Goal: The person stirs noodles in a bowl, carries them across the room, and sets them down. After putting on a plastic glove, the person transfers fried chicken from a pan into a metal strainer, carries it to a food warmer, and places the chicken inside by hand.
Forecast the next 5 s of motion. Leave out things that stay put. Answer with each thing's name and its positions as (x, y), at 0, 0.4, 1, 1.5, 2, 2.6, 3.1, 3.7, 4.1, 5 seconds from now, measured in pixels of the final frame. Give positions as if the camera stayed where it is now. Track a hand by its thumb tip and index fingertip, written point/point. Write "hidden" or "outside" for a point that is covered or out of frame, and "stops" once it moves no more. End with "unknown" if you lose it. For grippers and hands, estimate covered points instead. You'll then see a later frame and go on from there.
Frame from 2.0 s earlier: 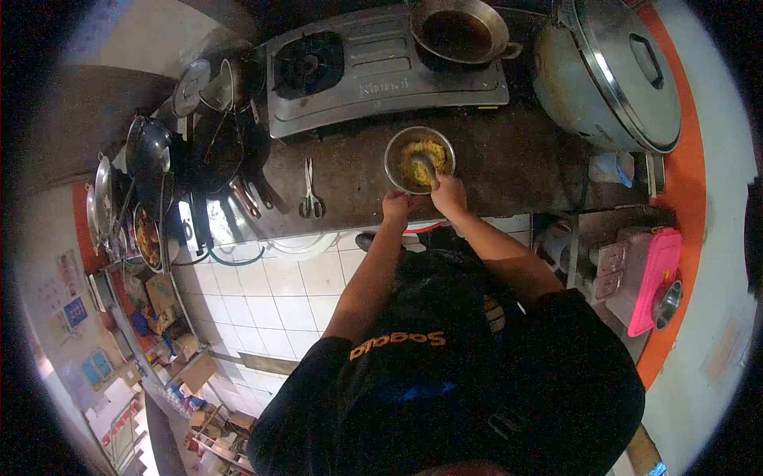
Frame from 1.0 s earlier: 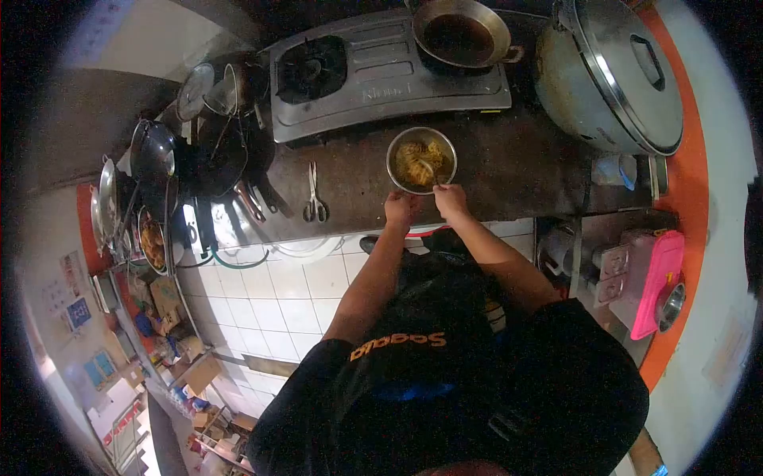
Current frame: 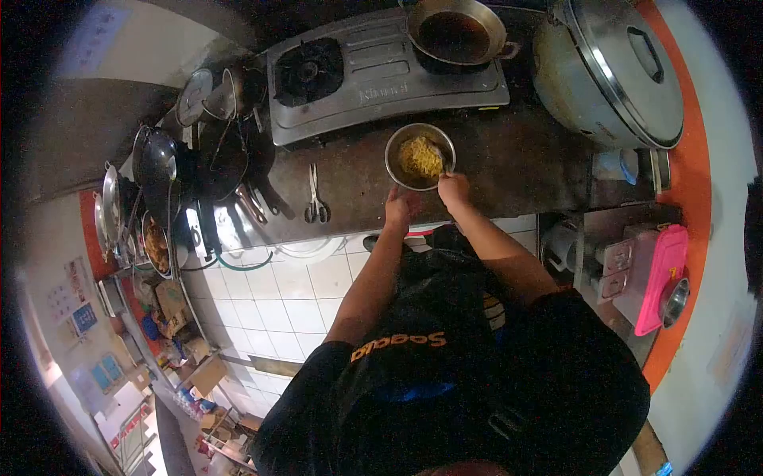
metal serving spoon: (444, 165) (441, 165) (427, 159) (440, 157) (435, 158) (427, 172) (419, 168) (435, 158) (424, 174) (437, 155)
right hand: (443, 172)/(451, 168) (440, 182)/(444, 179) (431, 167)/(431, 169) (438, 168)/(444, 166) (435, 169)/(441, 167) (432, 179)/(438, 181) (429, 178)/(431, 178) (439, 170)/(439, 175) (431, 180)/(436, 175) (438, 167)/(444, 164)

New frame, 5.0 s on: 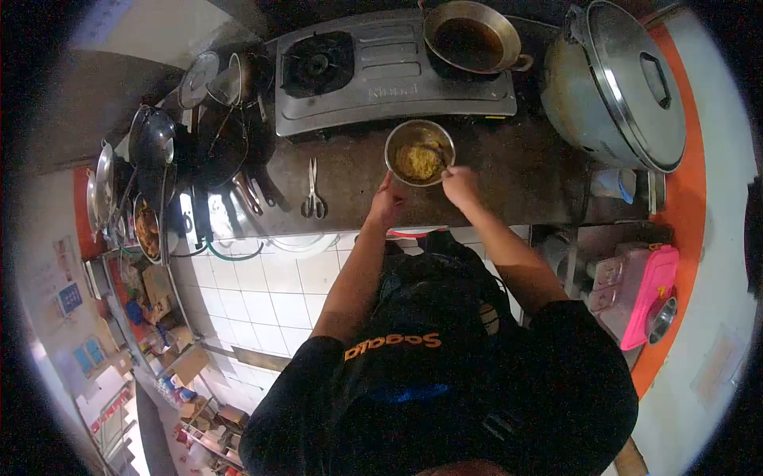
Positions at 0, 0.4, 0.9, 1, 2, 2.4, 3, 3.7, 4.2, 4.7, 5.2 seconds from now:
metal serving spoon: (441, 159) (423, 162) (438, 153) (428, 156) (438, 152) (437, 167) (433, 174) (434, 173) (429, 176) (431, 160) (438, 156)
left hand: (398, 192)/(389, 170) (397, 190)/(390, 171) (399, 187)/(389, 170) (399, 187)/(390, 170) (399, 186)/(389, 171) (399, 189)/(389, 171) (399, 188)/(389, 168) (392, 181)/(388, 168) (392, 177)/(391, 170) stops
right hand: (442, 171)/(447, 169) (429, 174)/(429, 177) (441, 165)/(444, 168) (437, 166)/(435, 171) (440, 165)/(441, 171) (446, 177)/(449, 172) (439, 179)/(444, 180) (443, 180)/(445, 177) (438, 182)/(443, 183) (433, 172)/(436, 173) (439, 162)/(445, 164)

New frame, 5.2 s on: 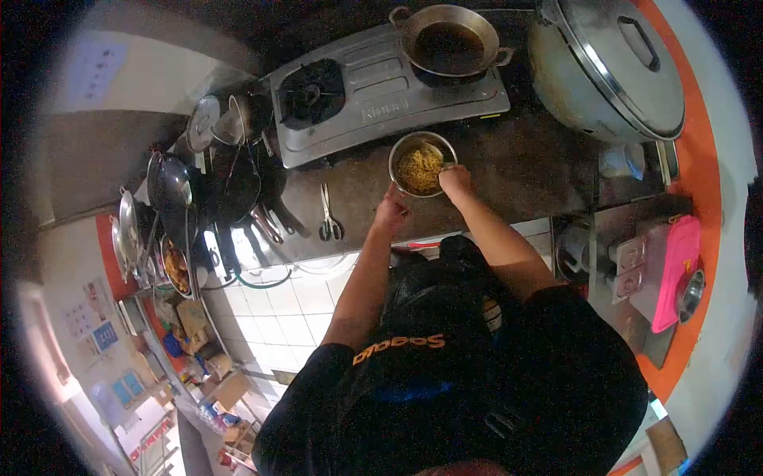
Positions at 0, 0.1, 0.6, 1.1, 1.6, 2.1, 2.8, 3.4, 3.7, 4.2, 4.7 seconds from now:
metal serving spoon: (439, 164) (429, 163) (425, 160) (441, 160) (430, 180) (441, 160) (429, 180) (430, 187) (442, 167) (433, 182) (431, 165)
right hand: (441, 170)/(447, 171) (439, 169)/(440, 174) (438, 170)/(442, 166) (447, 173)/(451, 170) (435, 189)/(441, 183) (444, 173)/(450, 175) (439, 192)/(445, 196) (439, 193)/(444, 190) (442, 180)/(448, 179) (440, 191)/(446, 193) (437, 176)/(437, 176)

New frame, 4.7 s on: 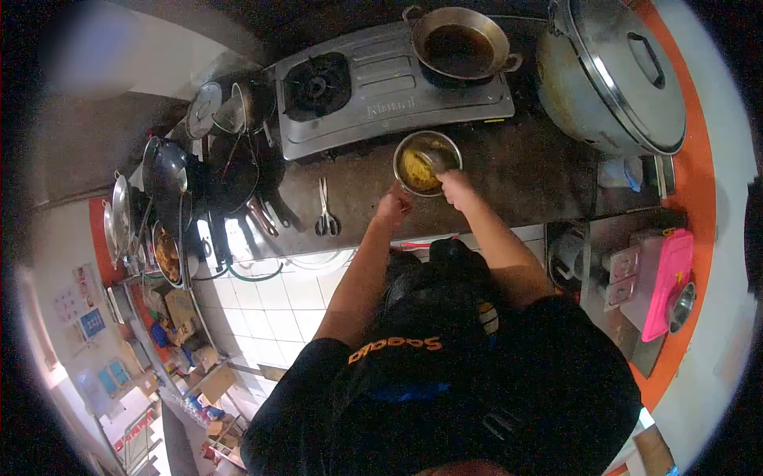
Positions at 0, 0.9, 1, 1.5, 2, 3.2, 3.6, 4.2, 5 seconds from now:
metal serving spoon: (433, 165) (440, 167) (433, 172) (441, 176) (448, 170) (452, 165) (445, 185) (438, 176) (453, 169)
left hand: (400, 183)/(406, 187) (399, 185)/(403, 184) (401, 185)/(402, 182) (397, 187)/(401, 182) (401, 185)/(403, 181) (397, 188)/(401, 183) (401, 191)/(402, 183) (398, 183)/(406, 180) (411, 199)/(412, 187)
right hand: (439, 177)/(438, 177) (450, 174)/(448, 180) (443, 177)/(442, 182) (446, 186)/(451, 182) (447, 184)/(452, 189) (452, 173)/(457, 173) (449, 190)/(454, 184) (446, 181)/(452, 183) (451, 180)/(457, 181)

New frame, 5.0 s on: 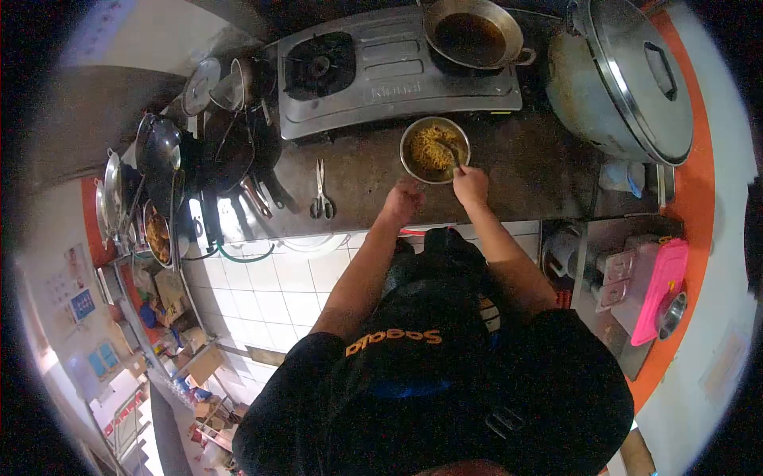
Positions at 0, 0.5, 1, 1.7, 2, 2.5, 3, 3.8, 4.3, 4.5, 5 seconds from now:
steel bowl of noodles: (435, 150) (433, 151) (431, 152) (379, 175) (341, 184) (347, 189) (321, 255) (379, 443) (441, 475) outside outside
metal serving spoon: (455, 158) (452, 163) (449, 166) (400, 183) (360, 190) (367, 195) (340, 258) (383, 441) (437, 474) outside (510, 475)
left hand: (411, 186)/(412, 174) (407, 181)/(412, 173) (389, 205)/(391, 197) (345, 322)/(338, 319) (376, 340)/(371, 337) (395, 339)/(388, 337) (394, 365)/(388, 362) (475, 449)/(475, 448) (519, 378)/(519, 372) (497, 371)/(495, 366) (555, 421)/(556, 417)
right hand: (453, 170)/(459, 171) (459, 172)/(459, 179) (453, 167)/(451, 166) (405, 183)/(407, 180) (364, 184)/(367, 180) (371, 190)/(373, 185) (335, 249)/(336, 243) (377, 442)/(377, 440) outside/(430, 475) outside outside

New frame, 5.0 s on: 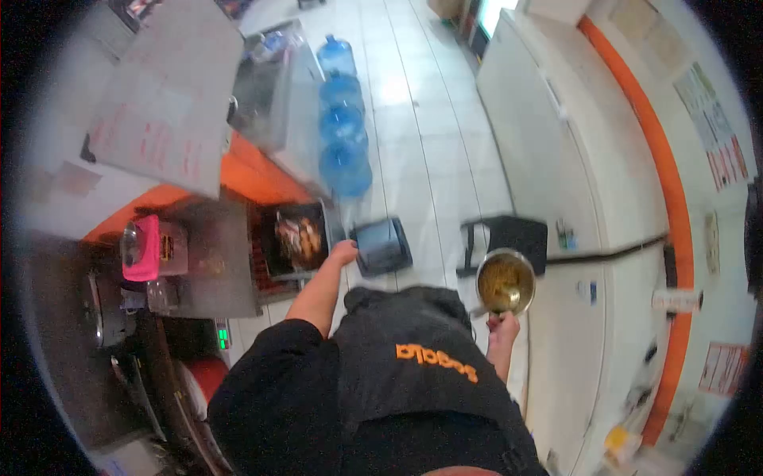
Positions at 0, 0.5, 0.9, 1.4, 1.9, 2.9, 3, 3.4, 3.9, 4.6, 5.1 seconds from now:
steel bowl of noodles: (505, 282) (504, 141) (482, 72) (432, 15) outside outside outside outside outside outside outside
metal serving spoon: (497, 303) (508, 158) (487, 84) (438, 22) outside outside outside outside outside outside outside
left hand: (353, 253)/(354, 249) (362, 230)/(362, 234) (376, 225)/(380, 228) (379, 15)/(380, 17) outside outside outside outside outside outside outside
right hand: (506, 314)/(504, 314) (518, 161)/(518, 160) (496, 84)/(495, 85) (447, 20)/(445, 23) outside outside outside outside outside outside outside

